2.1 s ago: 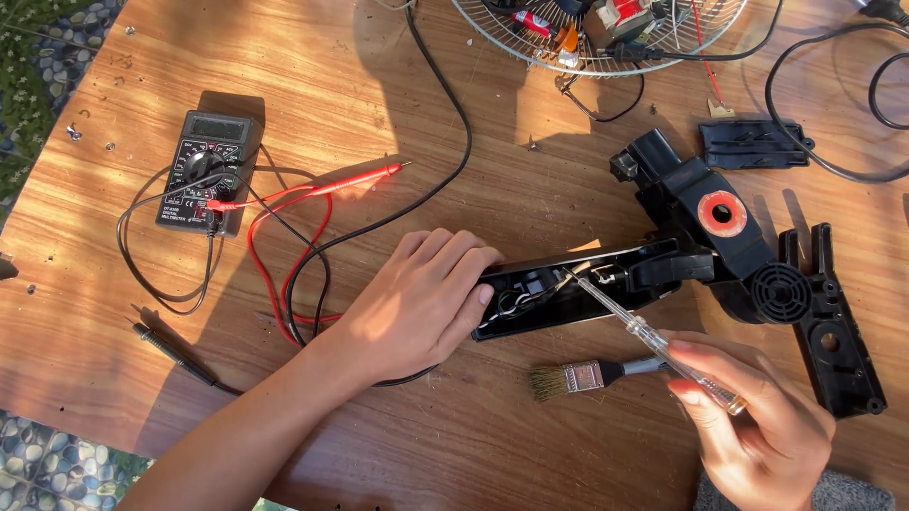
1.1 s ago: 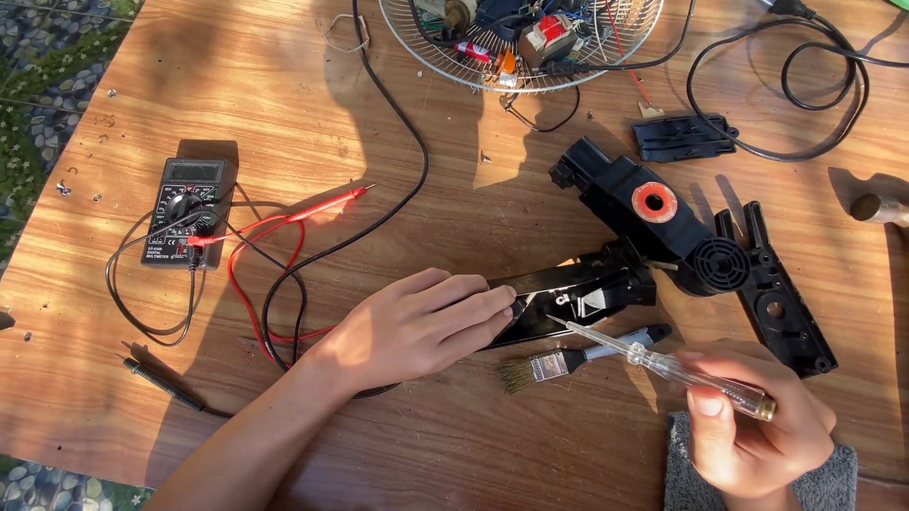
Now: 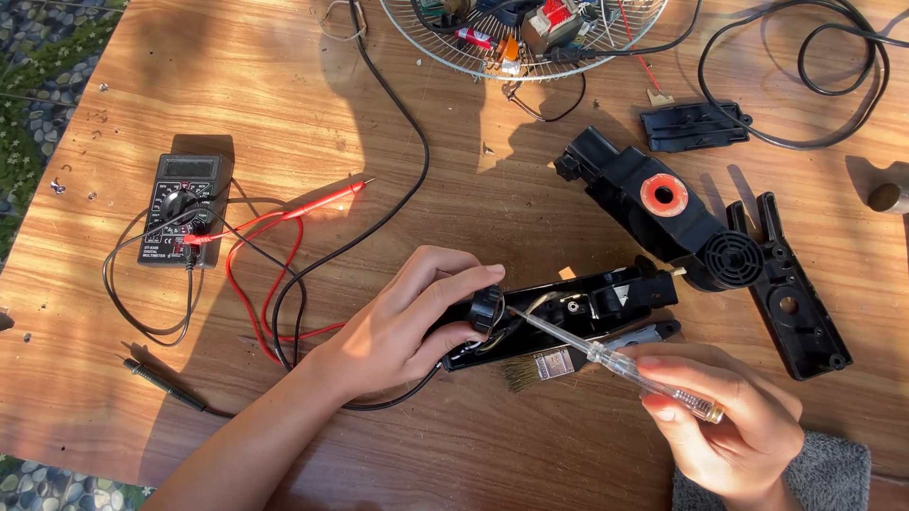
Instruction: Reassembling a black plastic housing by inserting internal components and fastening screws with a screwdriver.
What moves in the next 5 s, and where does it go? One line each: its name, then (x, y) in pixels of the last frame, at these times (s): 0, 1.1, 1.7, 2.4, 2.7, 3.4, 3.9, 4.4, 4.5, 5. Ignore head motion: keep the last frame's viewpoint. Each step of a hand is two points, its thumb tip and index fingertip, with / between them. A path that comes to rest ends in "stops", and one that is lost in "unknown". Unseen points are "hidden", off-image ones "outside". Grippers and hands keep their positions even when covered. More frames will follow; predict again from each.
clear-handled tester screwdriver: (618, 363) (609, 368) (590, 369) (658, 380) (628, 368) (773, 330) (848, 310) (868, 321) (650, 331) (746, 325)
long black plastic housing with wiring: (547, 315) (552, 313) (572, 320) (593, 327) (584, 337) (491, 233) (450, 240) (427, 244) (421, 234) (410, 240)
forked black plastic cover with hole: (787, 295) (787, 295) (787, 295) (787, 295) (787, 295) (787, 295) (787, 286) (794, 254) (579, 309) (469, 300)
round black rotary switch: (486, 309) (485, 306) (499, 322) (527, 333) (524, 341) (455, 228) hidden hidden hidden hidden
left hand: (476, 326)/(494, 274) (473, 326)/(496, 279) (487, 345)/(508, 298) (482, 334)/(544, 314) (515, 392)/(554, 317) (447, 272)/(426, 204) (409, 281)/(389, 235) (377, 256)/(386, 240) (373, 252)/(378, 229) (418, 271)/(394, 212)
right hand: (651, 392)/(650, 365) (640, 393)/(636, 372) (606, 407)/(605, 381) (676, 420)/(673, 387) (630, 398)/(644, 370) unknown

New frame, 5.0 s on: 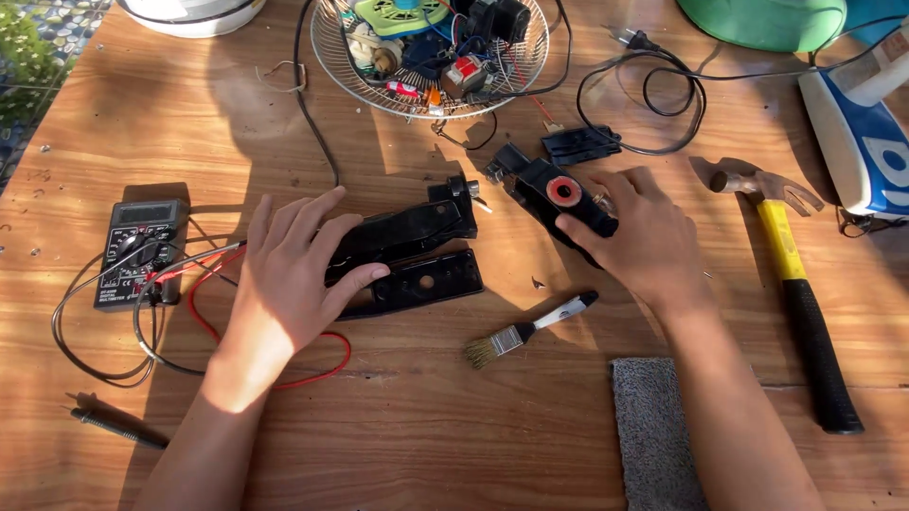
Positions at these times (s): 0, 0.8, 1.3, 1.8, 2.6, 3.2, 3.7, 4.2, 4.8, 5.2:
clear-handled tester screwdriver: (640, 276) (755, 248) (789, 237) hidden hidden (753, 236) (762, 250) (743, 271) (741, 274) (738, 282)
black plastic housing with orange ring: (560, 202) (678, 197) (688, 203) (665, 205) (622, 285) (690, 193) (743, 196) (727, 209) stops
small rectangular black plastic cover: (581, 145) (581, 145) (587, 144) (616, 153) (632, 273) (634, 118) (659, 177) (691, 201) (700, 207) (696, 216)
left hand: (383, 271)/(358, 224) (545, 281)/(539, 292) (562, 167)/(557, 146) (576, 131)/(584, 112) (616, 298)/(631, 230) (611, 138)/(619, 151) (676, 199)/(668, 193) (709, 251)/(690, 198) (722, 256)/(669, 240) (717, 274)/(676, 233)
right hand: (560, 229)/(587, 187) (706, 240)/(704, 213) (758, 224)/(735, 212) (761, 227)/(716, 207) (701, 260)/(655, 273) (716, 241)/(690, 217) (674, 253)/(733, 209) (698, 285)/(693, 245) (724, 278)/(693, 265) (719, 285)/(692, 272)

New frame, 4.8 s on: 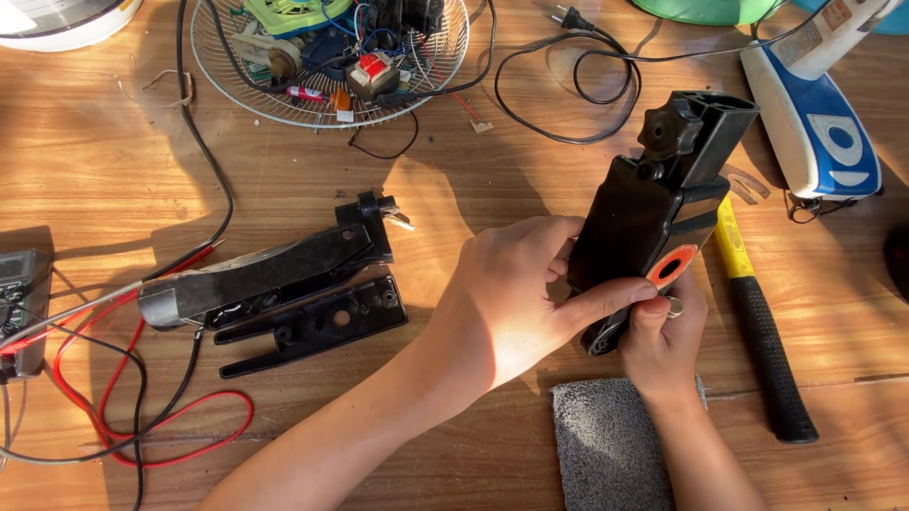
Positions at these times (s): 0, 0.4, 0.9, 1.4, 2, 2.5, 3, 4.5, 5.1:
clear-handled tester screwdriver: (670, 307) (669, 315) (669, 326) (666, 280) (604, 299) stops
black plastic housing with orange ring: (660, 220) (657, 227) (676, 233) (631, 231) (517, 214) (507, 263) (517, 275) stops
small rectangular black plastic cover: (619, 230) (615, 241) (640, 242) (613, 238) (523, 215) (519, 261) (529, 271) (517, 270) (519, 271)
small dark screw: hidden hidden hidden hidden hidden (635, 258) (570, 278) (555, 287) (559, 284)
left hand: (642, 294)/(591, 268) (638, 316)/(596, 261) (640, 315)/(613, 248) (577, 277)/(571, 210) (511, 248)/(494, 200) (486, 293)/(491, 245) (448, 318)/(505, 256) (464, 307)/(510, 250) (466, 304)/(510, 248)
right hand: (656, 306)/(630, 282) (652, 313)/(630, 289) (648, 321)/(640, 300) (649, 279)/(650, 279) (484, 318)/(478, 318) (639, 259)/(639, 259) (579, 276)/(575, 272) (552, 284)/(560, 283) (562, 279)/(559, 279)

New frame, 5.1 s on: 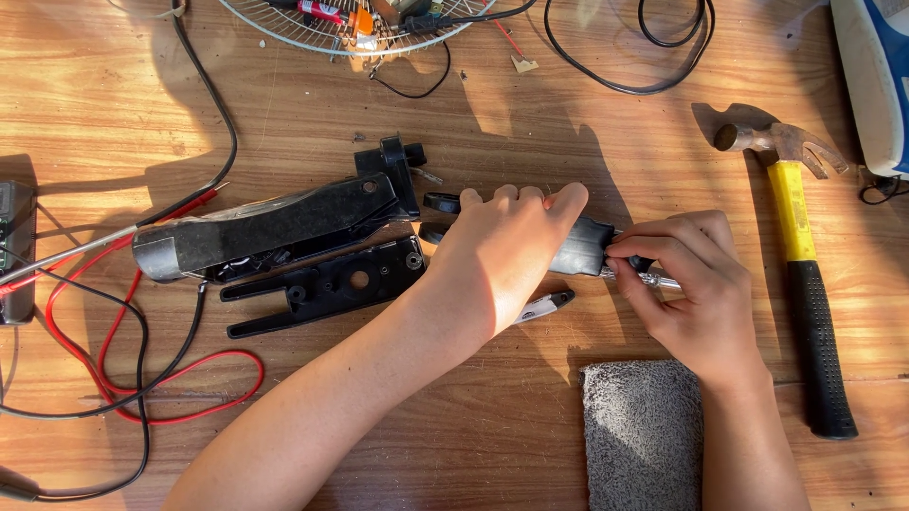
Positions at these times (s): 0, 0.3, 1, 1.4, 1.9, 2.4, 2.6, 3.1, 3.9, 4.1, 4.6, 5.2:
clear-handled tester screwdriver: (662, 282) (662, 282) (645, 280) (740, 234) (730, 216) (699, 184) (683, 175) (703, 170) (704, 198) (699, 195) (702, 192) (715, 194)
black plastic housing with orange ring: (557, 244) (556, 244) (553, 218) (557, 217) (538, 215) (542, 216) (539, 213) (541, 216) stops
small rectangular black plastic cover: (574, 246) (574, 245) (568, 217) (576, 216) (562, 217) (558, 217) (557, 214) (560, 216) stops
left hand: (496, 273)/(552, 214) (496, 273)/(551, 214) (516, 251)/(540, 187) (532, 242)/(564, 175) (541, 259)/(597, 188) (545, 288)/(596, 187) (546, 289)/(595, 188) (529, 271)/(592, 192) (539, 266)/(593, 197) (542, 264)/(593, 198) (534, 275)/(594, 199) (524, 277)/(593, 200)
right hand: (614, 256)/(612, 256) (615, 255)/(609, 254) (619, 293)/(614, 273) (763, 228)/(883, 186) (758, 231)/(845, 200) (667, 173)/(726, 149) (697, 155)/(688, 109) (746, 152)/(721, 116) (740, 180)/(751, 171) (731, 176)/(742, 158) (745, 171)/(743, 137) (733, 184)/(720, 138)

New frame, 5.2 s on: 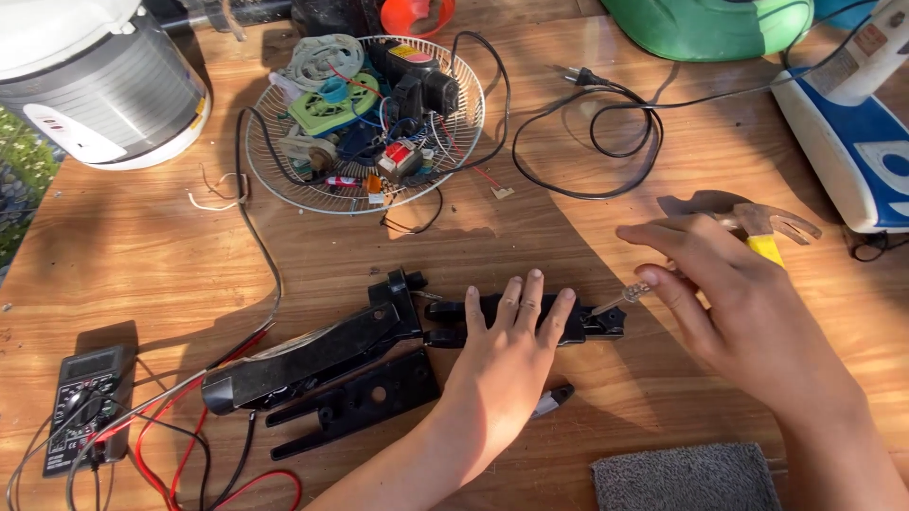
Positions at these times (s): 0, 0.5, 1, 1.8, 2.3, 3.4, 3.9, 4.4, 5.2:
clear-handled tester screwdriver: (639, 290) (637, 290) (639, 283) (631, 275) (624, 273) (628, 281) (621, 285) (624, 301) (611, 303)
black plastic housing with orange ring: (525, 317) (527, 319) (527, 320) (546, 315) (550, 314) (555, 319) (560, 330) (555, 324) (548, 326)
small rectangular black plastic cover: (544, 317) (546, 318) (547, 319) (559, 314) (558, 314) (577, 314) (574, 331) (556, 321) (550, 323)
left hand: (524, 369)/(567, 294) (568, 369)/(567, 292) (577, 363)/(564, 291) (573, 336)/(573, 285) (576, 335)/(579, 279) (579, 324)/(587, 295) (562, 292)/(575, 295) (588, 325)/(594, 328) (608, 333)/(582, 326)
right hand: (647, 281)/(631, 245) (608, 287)/(633, 257) (607, 284)/(649, 260) (613, 268)/(627, 235) (630, 266)/(628, 228) (625, 285)/(622, 247) (605, 288)/(650, 270) (596, 310)/(637, 295) (594, 317)/(608, 293)

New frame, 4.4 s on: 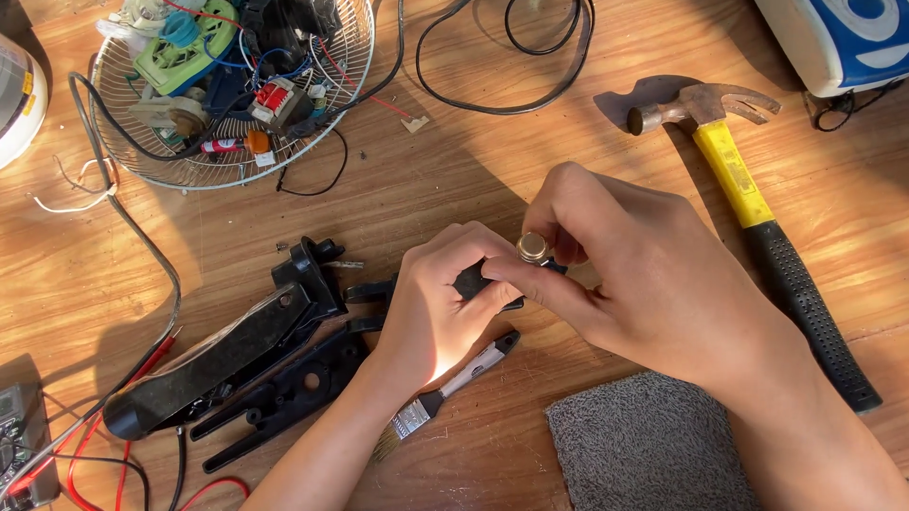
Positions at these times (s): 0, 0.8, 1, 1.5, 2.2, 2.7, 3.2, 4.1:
clear-handled tester screwdriver: (533, 251) (517, 256) (513, 259) (534, 247) (537, 252) (507, 259) (523, 238) (499, 237)
left hand: (512, 277)/(515, 280) (533, 283)/(502, 281) (508, 275)/(502, 288) (537, 283)/(513, 275) (547, 287)/(515, 282) (521, 279)/(500, 287) (527, 274)/(514, 279) (519, 276)/(528, 300)
right hand: (501, 268)/(547, 240) (500, 277)/(511, 245) (486, 286)/(530, 251) (544, 252)/(513, 244) (546, 263)/(517, 246) (523, 284)/(492, 241) (521, 260)/(509, 241) (484, 262)/(538, 264)

